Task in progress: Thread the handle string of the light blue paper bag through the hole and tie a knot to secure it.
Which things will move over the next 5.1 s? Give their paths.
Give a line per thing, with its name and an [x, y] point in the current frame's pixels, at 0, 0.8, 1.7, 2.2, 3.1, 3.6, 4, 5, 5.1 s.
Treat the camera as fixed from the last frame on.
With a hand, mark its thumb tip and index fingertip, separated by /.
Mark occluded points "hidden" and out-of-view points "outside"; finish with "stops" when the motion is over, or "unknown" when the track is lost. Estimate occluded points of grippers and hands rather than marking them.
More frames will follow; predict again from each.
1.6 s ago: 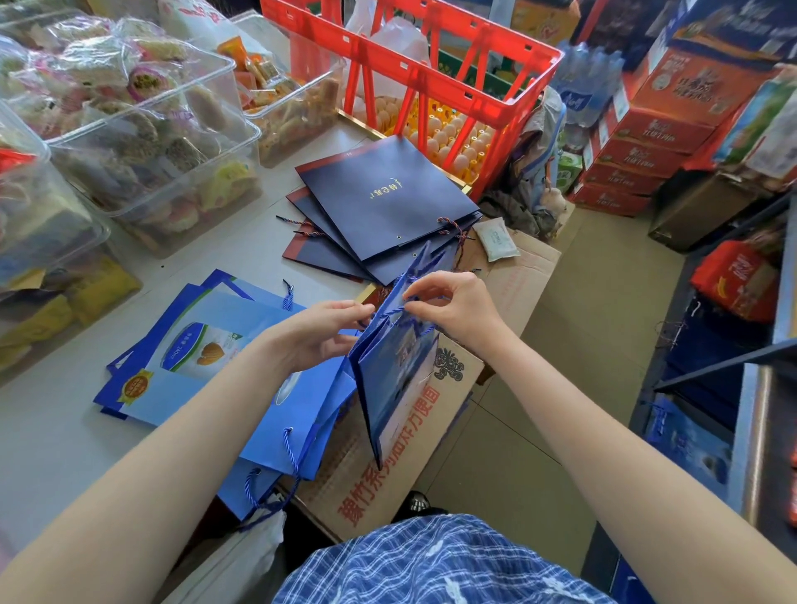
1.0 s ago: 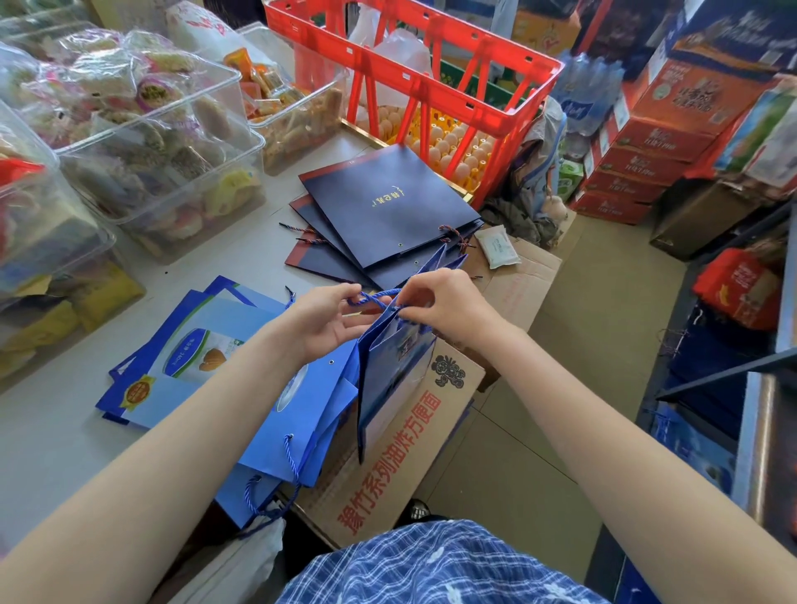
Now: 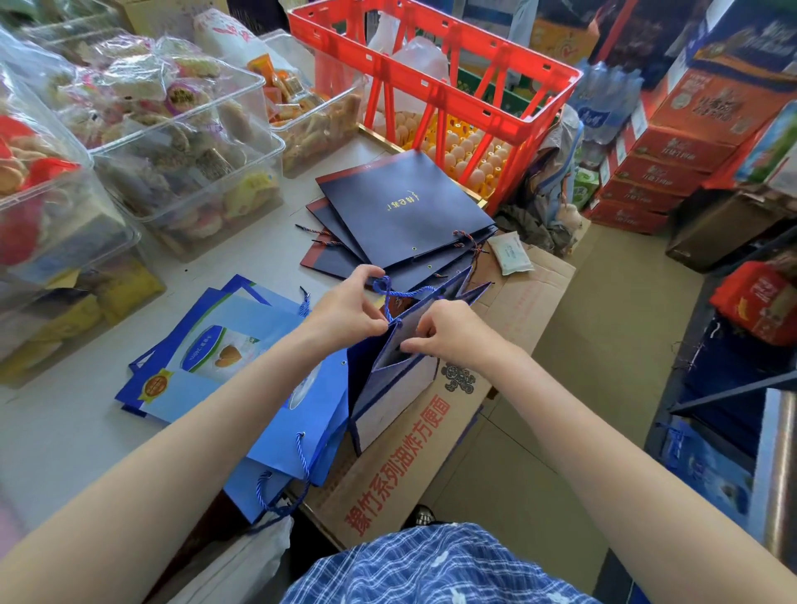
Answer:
light blue paper bag: [394, 371] [400, 360] [439, 367] [399, 360] [400, 360] [411, 366] [408, 367] [395, 372] [392, 370]
left hand: [382, 321]/[385, 273] [415, 299]/[418, 325] [403, 306]/[401, 311] [403, 300]/[402, 300] [404, 296]/[402, 298] [411, 305]/[409, 309] [405, 301]/[407, 309] [394, 304]/[398, 305] [394, 304]/[397, 306]
right hand: [401, 341]/[417, 348] [412, 306]/[408, 301] [408, 300]/[413, 299] [413, 298]/[410, 289] [423, 296]/[410, 290] [423, 297]/[408, 294] [415, 306]/[411, 282] [402, 312]/[403, 300] [402, 316]/[401, 309]

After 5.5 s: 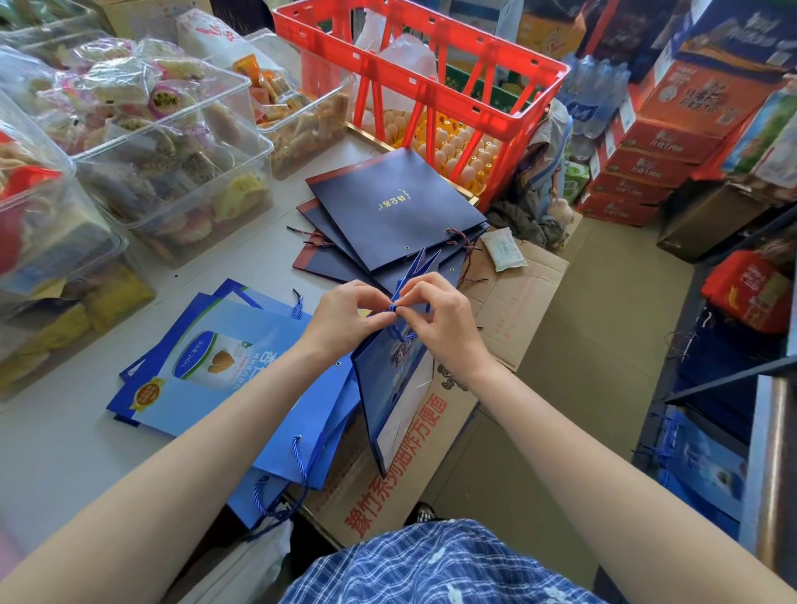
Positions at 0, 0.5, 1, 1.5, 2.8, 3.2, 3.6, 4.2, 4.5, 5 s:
light blue paper bag: [394, 377] [387, 374] [395, 375] [398, 376] [435, 348] [446, 356] [461, 345] [227, 172] [249, 388] [240, 389]
left hand: [396, 311]/[393, 307] [393, 314]/[396, 312] [400, 322]/[397, 302] [403, 337]/[396, 286] [431, 245]/[448, 262] [458, 307]/[437, 257] [461, 273]/[471, 257] [214, 193]/[228, 111] [259, 481]/[271, 416] [278, 488]/[278, 463]
right hand: [397, 307]/[399, 304] [385, 336]/[393, 329] [409, 322]/[412, 328] [428, 316]/[434, 309] [459, 269]/[448, 266] [447, 258]/[434, 263] [464, 190]/[446, 190] [337, 64]/[323, 53] [348, 394]/[350, 399] [326, 425]/[314, 413]

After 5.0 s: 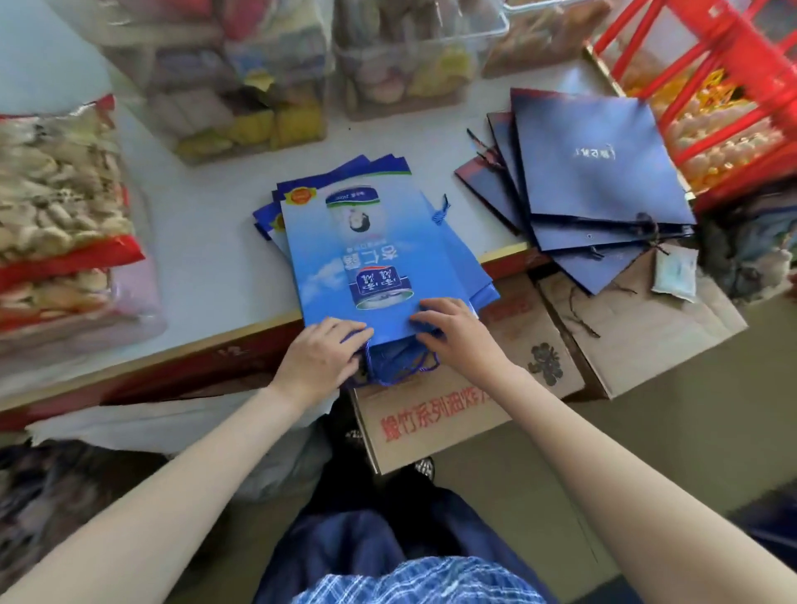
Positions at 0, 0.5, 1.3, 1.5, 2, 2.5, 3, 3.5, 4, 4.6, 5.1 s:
light blue paper bag: [367, 255] [367, 232] [392, 230] [394, 229] [393, 227] [397, 231] [346, 232] [232, 231] [254, 223] [275, 223] [275, 223]
light blue paper bag: [463, 268] [463, 268] [463, 268] [463, 268] [463, 268] [463, 268] [463, 268] [463, 268] [390, 253] [449, 229] [678, 280]
left hand: [358, 358]/[365, 339] [361, 306]/[374, 303] [340, 306]/[302, 296] [367, 304]/[312, 290] [372, 314]/[312, 283] [393, 352]/[375, 319] [359, 348]/[350, 329] [283, 340]/[246, 303] [353, 305]/[350, 268] [326, 302]/[335, 277] [687, 345]/[669, 292]
right hand: [421, 332]/[415, 315] [404, 301]/[402, 309] [424, 301]/[466, 283] [410, 308]/[459, 288] [417, 299]/[476, 268] [438, 340]/[444, 302] [439, 321]/[423, 291] [315, 341]/[314, 287] [443, 277]/[466, 250] [535, 243]/[543, 239] [788, 247]/[782, 238]

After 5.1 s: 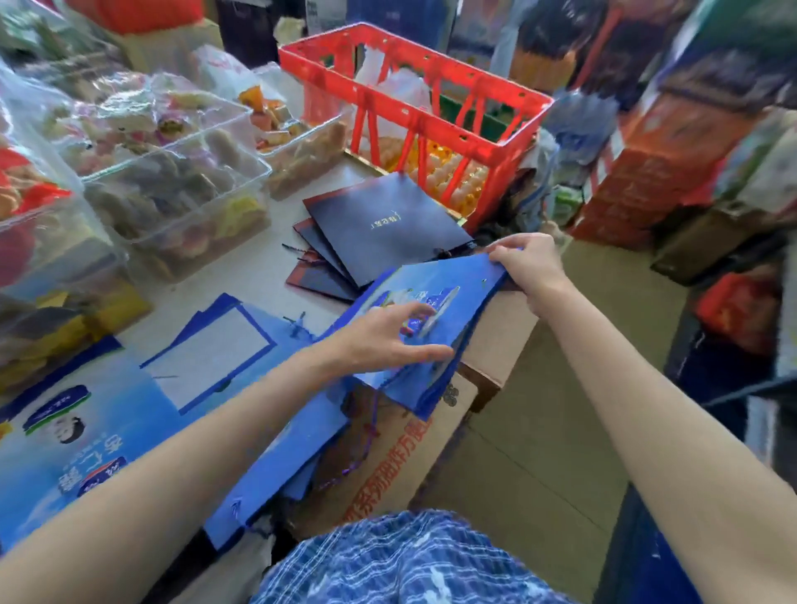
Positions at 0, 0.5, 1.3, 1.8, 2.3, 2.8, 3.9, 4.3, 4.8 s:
light blue paper bag: [417, 318] [463, 357] [463, 378] [392, 397] [378, 394] [380, 404] [399, 418] [402, 421] [414, 424]
left hand: [453, 351]/[441, 315] [451, 344]/[452, 356] [407, 327]/[417, 348] [355, 331]/[378, 320] [375, 333]/[377, 325] [355, 352]/[378, 333] [405, 344]/[419, 347] [421, 345]/[426, 340] [424, 353]/[428, 348]
right hand: [487, 254]/[479, 251] [513, 249]/[513, 269] [454, 365]/[456, 362] [445, 319]/[441, 315] [450, 295]/[447, 296] [476, 260]/[459, 255] [424, 354]/[424, 354] [435, 360]/[424, 353] [425, 347]/[429, 332]

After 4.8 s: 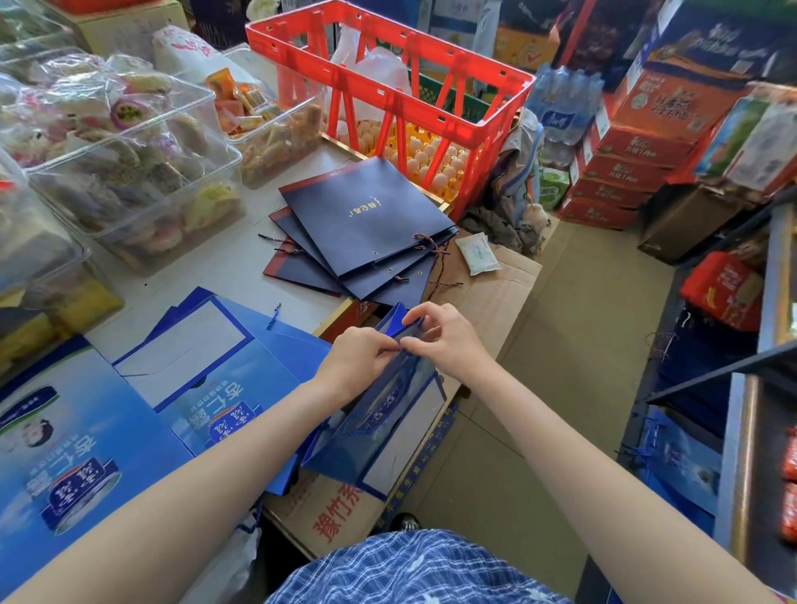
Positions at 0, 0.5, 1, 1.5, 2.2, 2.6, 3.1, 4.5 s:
light blue paper bag: [384, 417] [393, 408] [424, 386] [406, 338] [449, 377] [377, 326] [419, 380] [406, 393]
left hand: [398, 343]/[404, 338] [407, 348]/[410, 347] [353, 370]/[383, 374] [374, 313]/[368, 323] [401, 273]/[400, 283] [306, 275]/[315, 283] [394, 320]/[406, 288] [367, 306]/[364, 310]
right hand: [399, 337]/[402, 321] [431, 338]/[427, 316] [424, 307]/[414, 287] [459, 266]/[453, 262] [452, 302]/[458, 300] [467, 303]/[466, 305] [439, 262]/[424, 257] [397, 327]/[396, 330]

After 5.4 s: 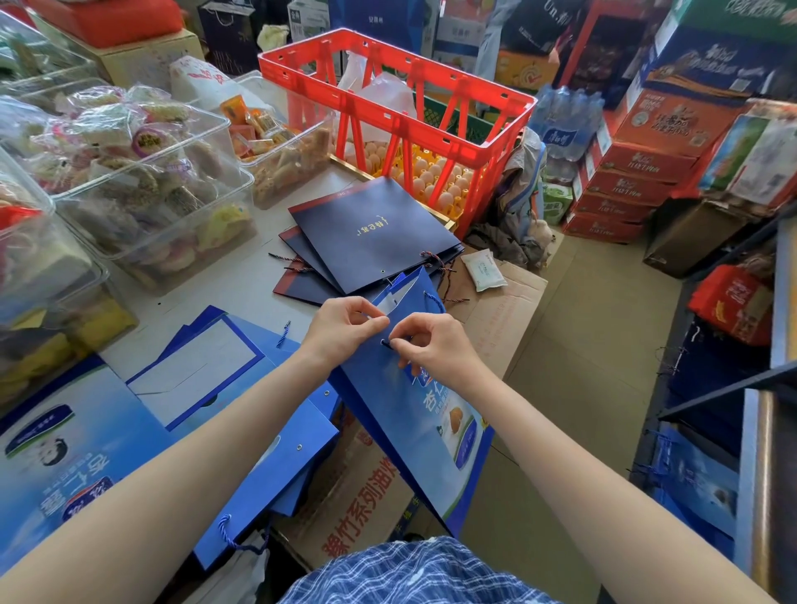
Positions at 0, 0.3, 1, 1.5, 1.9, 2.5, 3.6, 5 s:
light blue paper bag: [417, 405] [410, 412] [396, 393] [398, 393] [389, 393] [398, 402] [404, 402] [408, 398]
left hand: [391, 317]/[386, 322] [392, 334]/[392, 337] [383, 376]/[387, 386] [376, 363]/[366, 378] [356, 345]/[352, 360] [387, 361]/[390, 378] [388, 355]/[389, 351] [383, 350]/[383, 351]
right hand: [391, 341]/[390, 339] [386, 348]/[393, 326] [397, 377]/[404, 366] [402, 371]/[409, 368] [404, 391]/[414, 387] [388, 349]/[395, 353] [391, 350]/[391, 340] [395, 344]/[397, 330]

